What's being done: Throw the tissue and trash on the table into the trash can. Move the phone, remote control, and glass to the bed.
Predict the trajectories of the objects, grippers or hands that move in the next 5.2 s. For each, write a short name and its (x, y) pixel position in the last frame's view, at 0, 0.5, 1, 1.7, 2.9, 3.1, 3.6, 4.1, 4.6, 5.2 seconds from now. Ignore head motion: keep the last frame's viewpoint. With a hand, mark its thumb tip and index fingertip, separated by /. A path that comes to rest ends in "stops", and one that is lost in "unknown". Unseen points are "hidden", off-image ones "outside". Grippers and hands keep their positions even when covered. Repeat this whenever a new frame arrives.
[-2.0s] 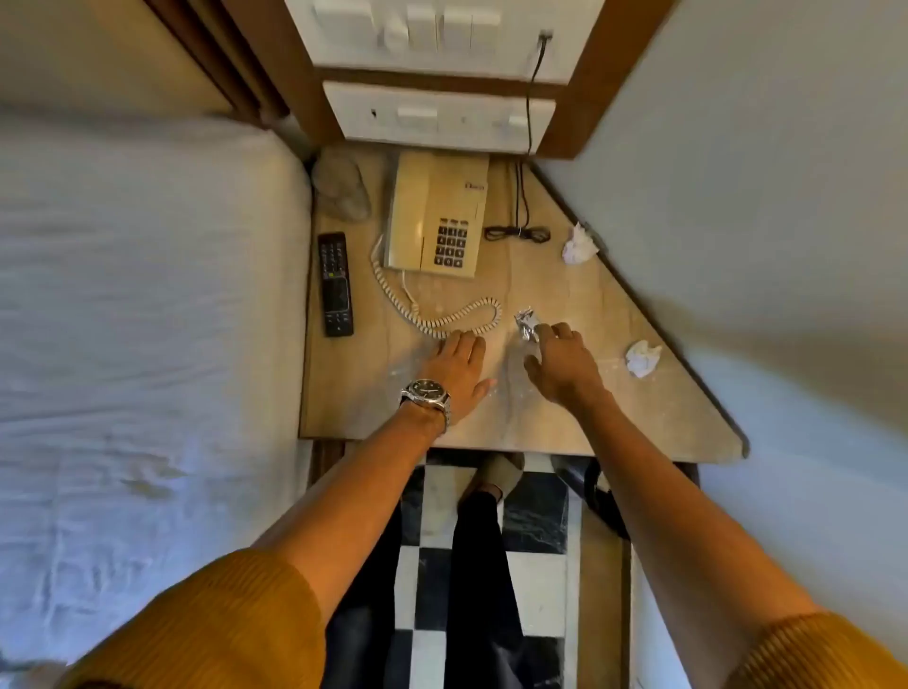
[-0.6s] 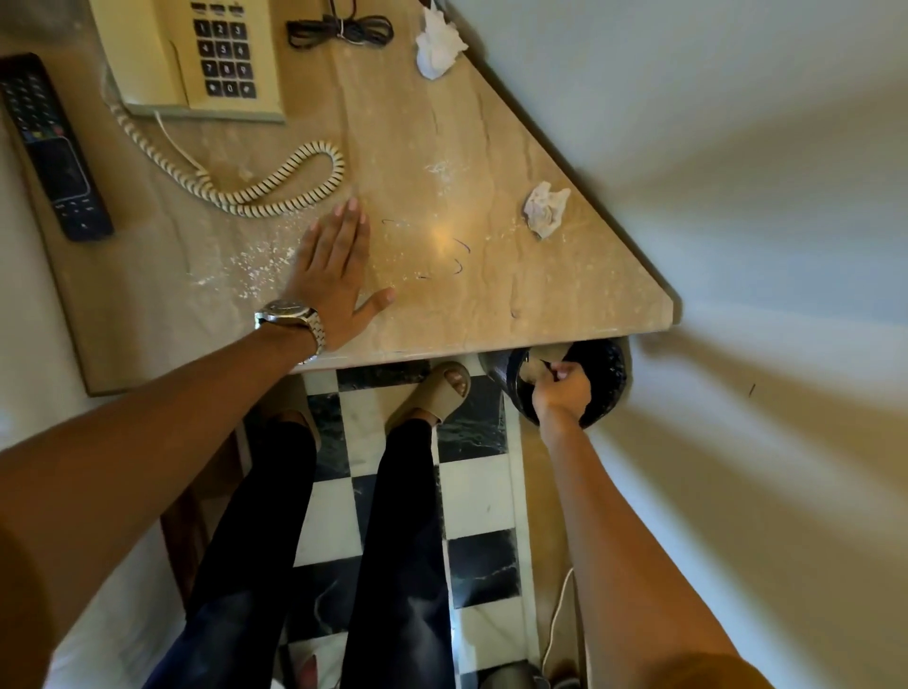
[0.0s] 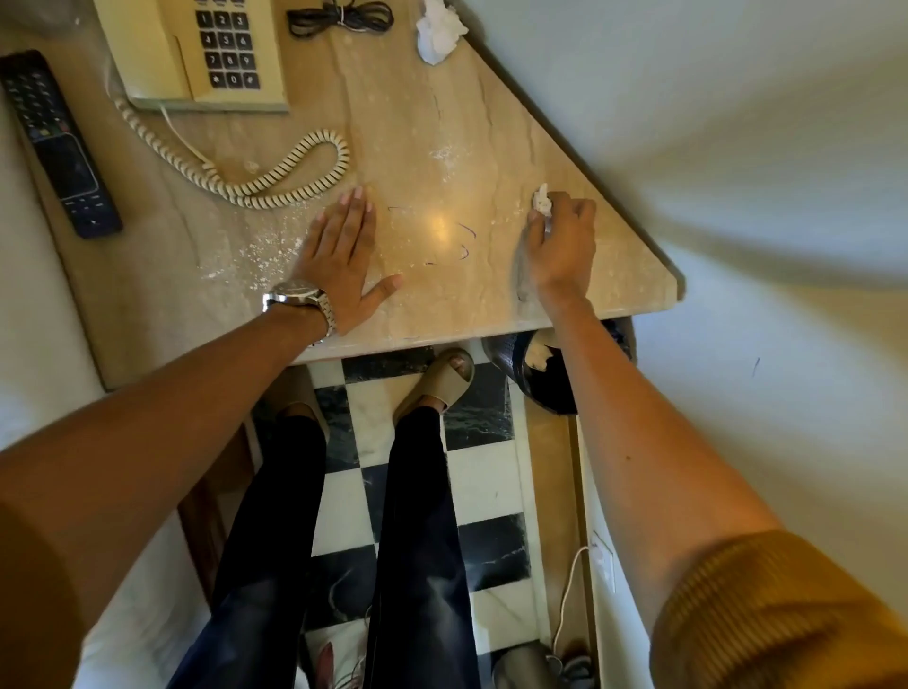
crumpled white tissue: (542, 202) (588, 360) hidden hidden hidden hidden hidden hidden hidden hidden
crumpled white tissue: (438, 31) hidden hidden (442, 89) hidden hidden hidden hidden hidden hidden
beige corded telephone: (196, 43) (196, 43) (196, 43) (196, 43) (196, 43) (196, 43) (196, 43) outside (185, 38) outside
left hand: (398, 273)/(363, 202) (403, 290)/(365, 219) (409, 278)/(367, 207) (397, 269)/(364, 201) (407, 280)/(365, 202) (400, 275)/(365, 200) (213, 107)/(188, 73) (142, 23)/(100, 45) (126, 39)/(184, 106) outside
right hand: (540, 213)/(549, 197) (583, 361)/(596, 367) (524, 394)/(527, 400) (459, 94)/(459, 82) (492, 372)/(500, 360) (450, 365)/(457, 360) (303, 177)/(310, 185) (228, 35)/(274, 64) (249, 120)/(276, 156) (77, 396)/(95, 378)

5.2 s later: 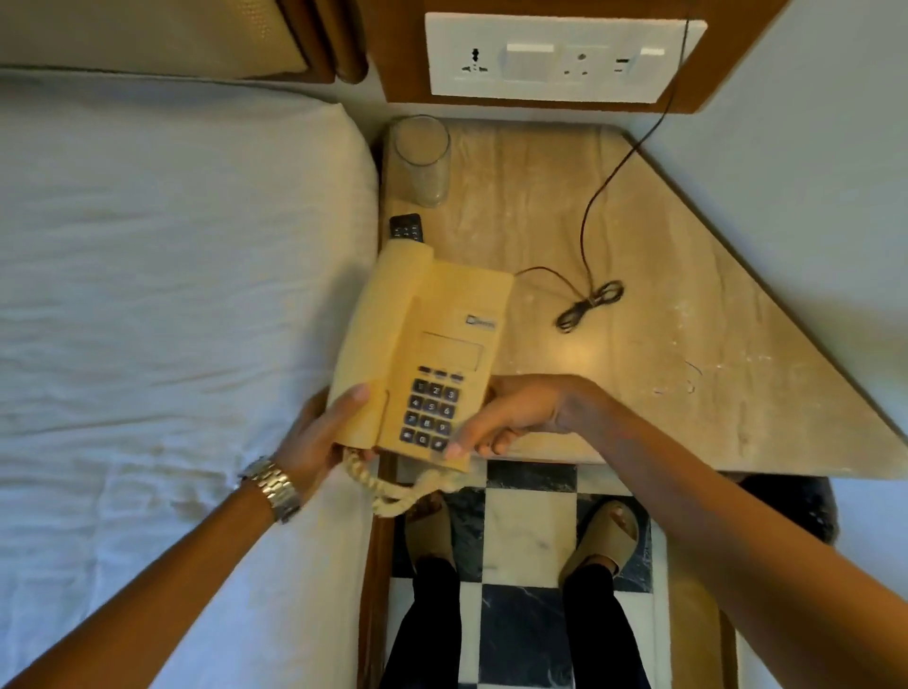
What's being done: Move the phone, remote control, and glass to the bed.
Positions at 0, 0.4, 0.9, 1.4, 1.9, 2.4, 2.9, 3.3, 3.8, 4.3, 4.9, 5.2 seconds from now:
beige corded telephone: (423, 352) (112, 183) (137, 205) (143, 187) stops
black remote control: (406, 229) (406, 229) (406, 229) (406, 229) (407, 275) (256, 223) (221, 191) stops
clear drinking glass: (421, 159) (421, 159) (421, 159) (421, 159) (421, 159) (421, 159) (421, 159) (428, 160) (310, 231) (163, 271) (153, 283) (153, 283)
left hand: (369, 399)/(372, 390) (30, 242)/(61, 264) (74, 232)/(89, 246) (89, 221)/(97, 251) (269, 315)/(232, 273) (273, 329)/(204, 291) (263, 362)/(195, 303) (261, 359)/(192, 300) (216, 346)/(139, 318) (218, 370)/(125, 325) (243, 387)/(189, 361) (385, 440)/(370, 426)
right hand: (453, 454)/(440, 442) (150, 323)/(156, 307) (153, 270)/(192, 268) (279, 254)/(288, 238) (387, 271)/(415, 271) (250, 215)/(270, 225) (248, 184)/(272, 206) (386, 186)/(428, 131) (259, 255)/(309, 185) (126, 316)/(133, 238) (211, 328)/(236, 264) (421, 421)/(422, 422)

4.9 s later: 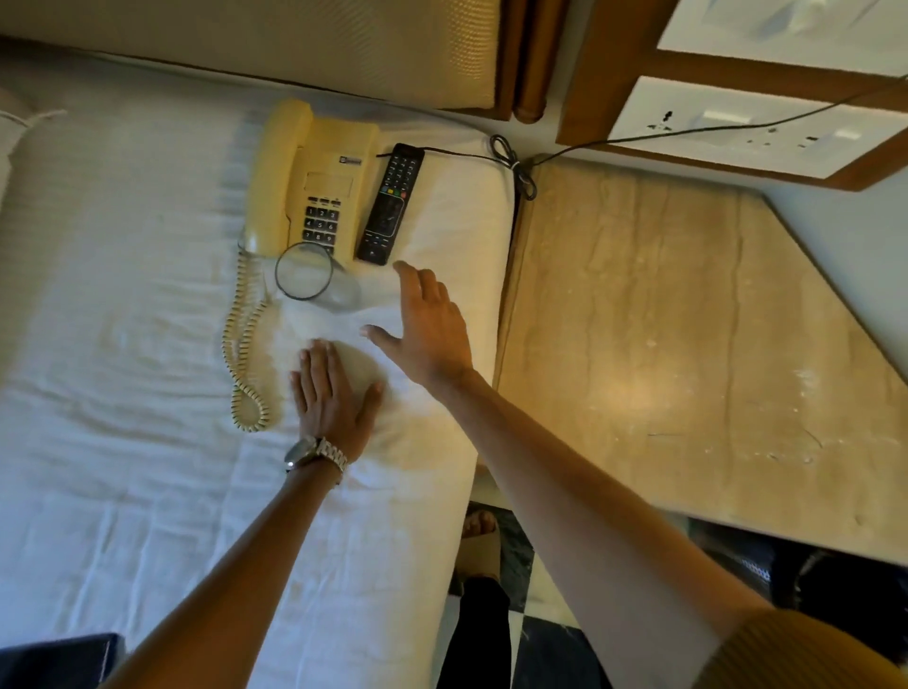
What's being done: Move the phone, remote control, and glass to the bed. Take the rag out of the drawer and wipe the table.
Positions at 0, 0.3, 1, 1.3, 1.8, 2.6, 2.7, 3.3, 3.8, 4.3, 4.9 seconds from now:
yellow-green rag: hidden hidden hidden hidden (605, 526) (604, 530) (599, 528) (655, 573) (781, 540) (792, 281) (721, 229)
left hand: (383, 386)/(332, 352) (514, 460)/(498, 443) (510, 468)/(521, 465) (471, 469)/(499, 465) (528, 487)/(488, 477) (545, 598)/(560, 495) (545, 585)/(569, 493) (581, 521)/(602, 499) (576, 502)/(605, 400) (554, 330)/(531, 282) (551, 320)/(536, 268)
right hand: (382, 329)/(412, 274) (551, 448)/(549, 448) (596, 491)/(585, 486) (600, 502)/(590, 506) (583, 613)/(589, 615) (598, 551)/(612, 539) (591, 552)/(611, 527) (656, 574)/(652, 560) (779, 540)/(763, 529) (789, 276)/(848, 230) (689, 208)/(724, 193)

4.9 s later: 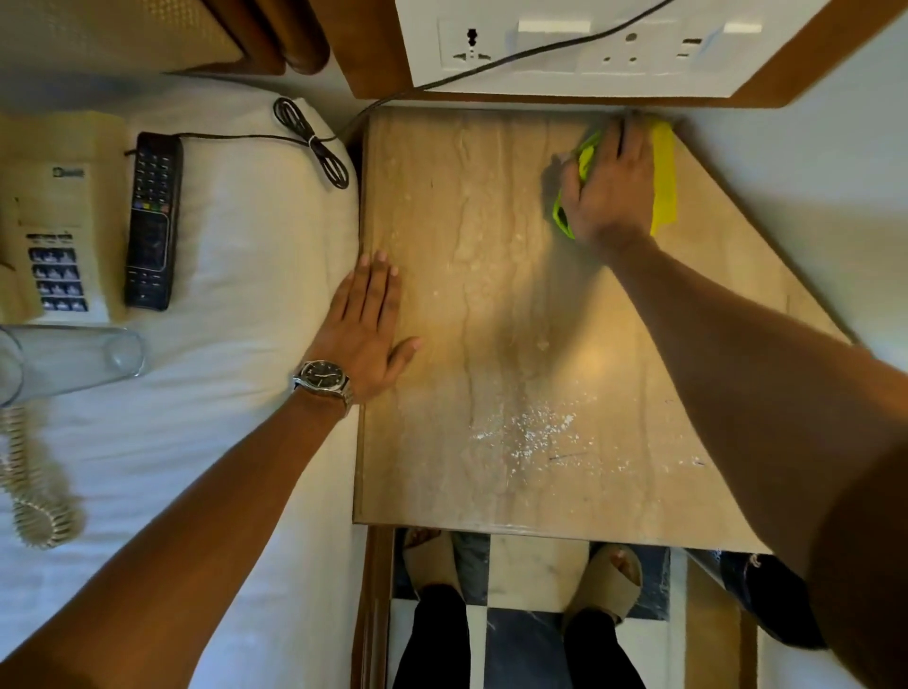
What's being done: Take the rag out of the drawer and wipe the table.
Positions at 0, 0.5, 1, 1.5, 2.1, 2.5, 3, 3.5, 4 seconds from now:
yellow-green rag: (617, 178) (520, 279) (487, 456) (683, 437) (854, 429) (526, 369) (586, 261) (585, 479) (556, 416)
right hand: (568, 158)/(615, 127) (464, 309)/(490, 256) (438, 507)/(439, 438) (631, 456)/(662, 399) (807, 376)/(866, 374) (481, 419)/(483, 345) (531, 280)/(573, 224) (538, 503)/(571, 436) (505, 408)/(563, 373)

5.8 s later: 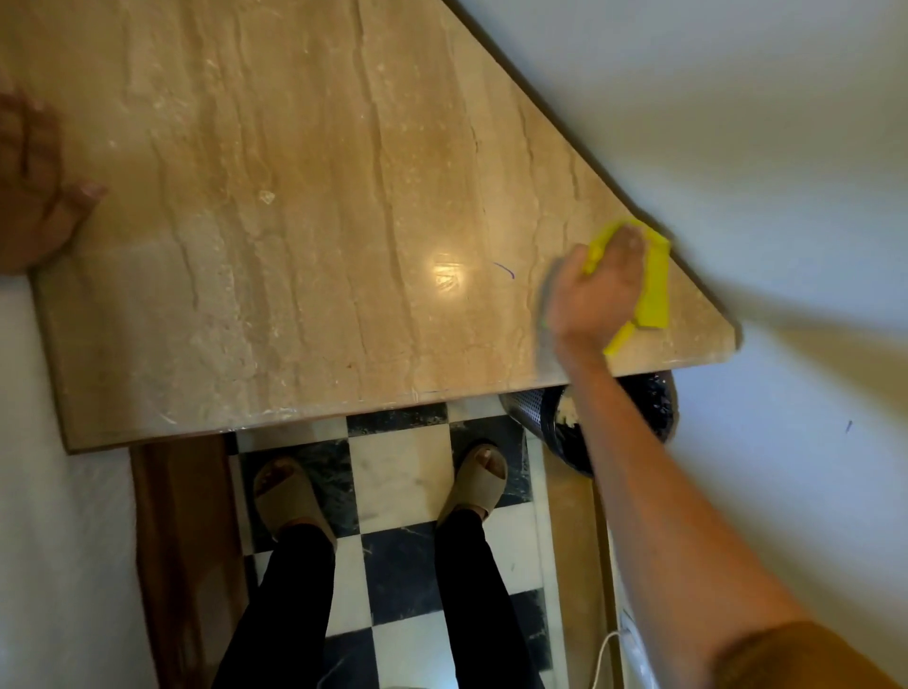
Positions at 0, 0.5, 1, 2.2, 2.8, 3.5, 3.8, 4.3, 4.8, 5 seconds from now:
yellow-green rag: (629, 281) (397, 250) (551, 187) (444, 304) (637, 298) (399, 3) outside (266, 50) (271, 384) (210, 408)
right hand: (585, 248)/(621, 236) (365, 308)/(363, 239) (502, 174)/(551, 139) (419, 353)/(412, 283) (617, 262)/(672, 271) outside outside (223, 74)/(217, 43) (214, 418)/(208, 370) (152, 449)/(138, 416)

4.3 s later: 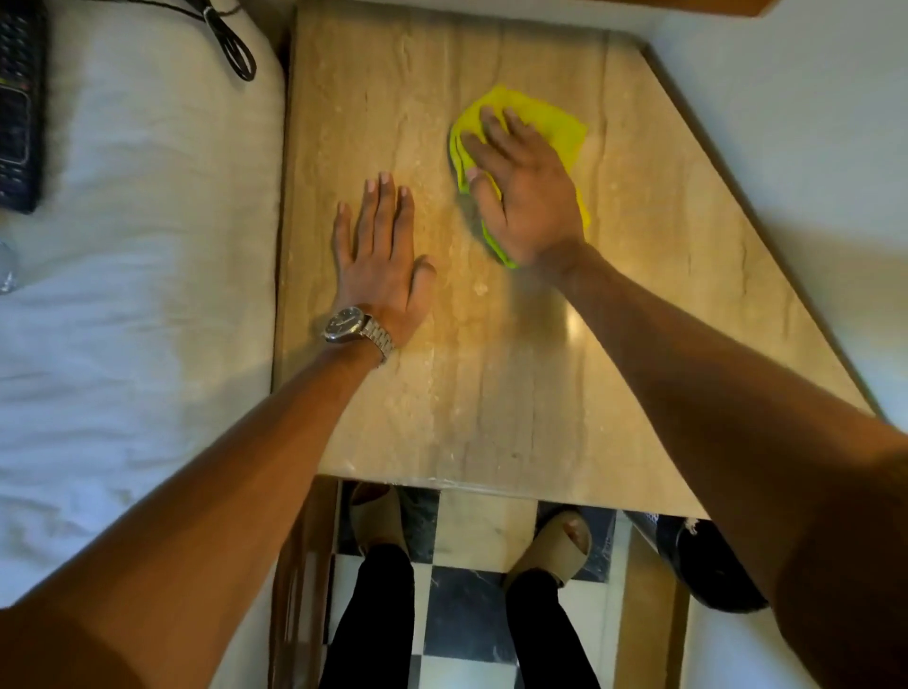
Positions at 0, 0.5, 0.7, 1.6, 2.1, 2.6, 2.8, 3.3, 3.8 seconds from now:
yellow-green rag: (518, 163) (443, 457) (384, 462) (757, 519) (694, 506) (416, 458) (369, 451) (631, 478) (812, 482)
left hand: (423, 261)/(399, 194) (413, 252)/(404, 192) (435, 272)/(411, 208) (447, 283)/(408, 210) stops
right hand: (477, 183)/(473, 149) (393, 479)/(395, 432) (336, 491)/(329, 458) (711, 524)/(722, 488) (650, 515)/(645, 479) (369, 470)/(359, 470) (326, 460)/(320, 465) (590, 498)/(569, 477) (780, 490)/(779, 450)

